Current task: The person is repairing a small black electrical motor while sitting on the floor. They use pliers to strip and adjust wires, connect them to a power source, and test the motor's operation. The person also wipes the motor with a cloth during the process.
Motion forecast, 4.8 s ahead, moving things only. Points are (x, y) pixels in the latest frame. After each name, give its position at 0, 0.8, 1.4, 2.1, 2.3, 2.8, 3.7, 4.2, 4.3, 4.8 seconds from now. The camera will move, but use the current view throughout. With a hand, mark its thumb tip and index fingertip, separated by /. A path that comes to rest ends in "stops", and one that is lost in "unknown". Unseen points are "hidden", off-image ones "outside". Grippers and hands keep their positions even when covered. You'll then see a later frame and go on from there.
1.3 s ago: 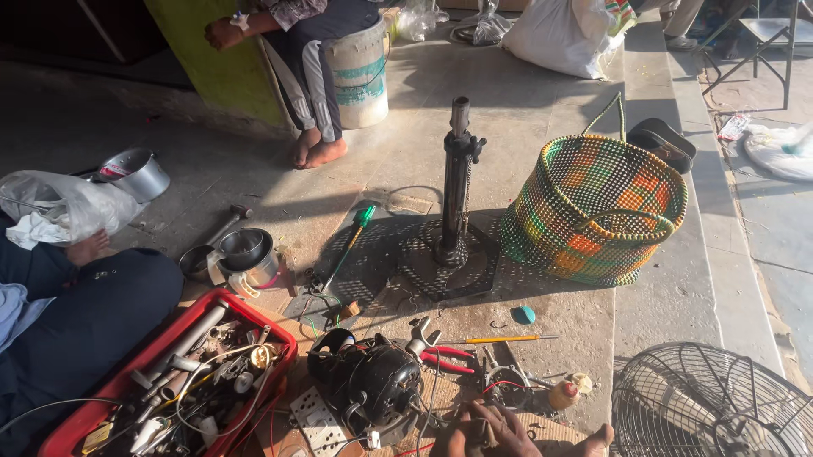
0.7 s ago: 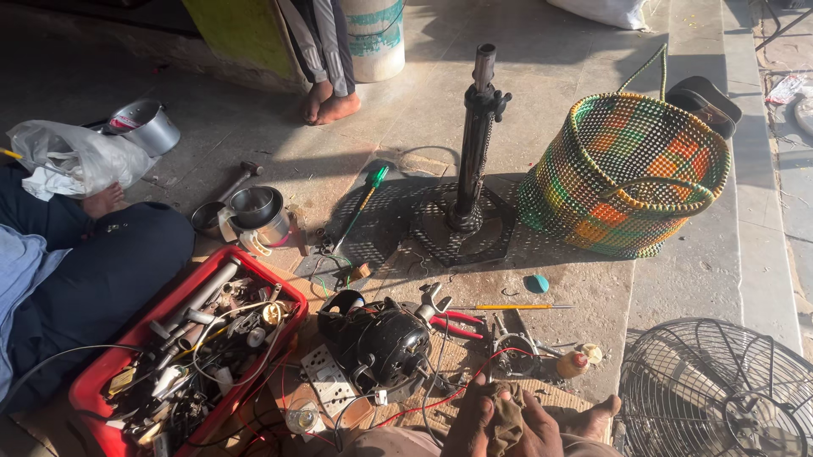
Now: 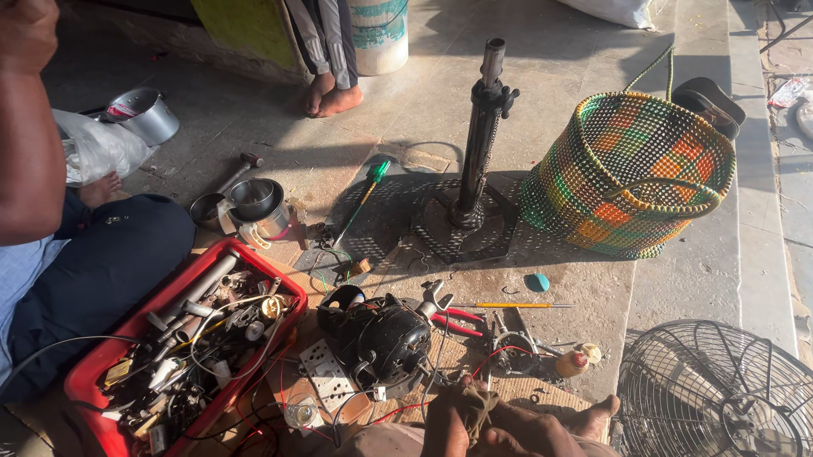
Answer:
brown cloth rag: (478, 411) (524, 388) (490, 282) stops
black electric fan motor: (384, 339) (384, 339) (387, 342) (383, 324) stops
left hand: (471, 370)/(477, 371) (490, 431)/(484, 394) (384, 330)/(373, 311) (426, 329)/(393, 297) (424, 329)/(391, 297) stops
right hand: (489, 440)/(481, 399) (531, 393)/(533, 368) (545, 364)/(538, 358) (427, 372)/(432, 367) (424, 364)/(426, 363) (426, 360)/(423, 368) (420, 364)/(422, 367) (419, 366)/(425, 362) (425, 361)/(424, 368) (420, 367)/(425, 368)

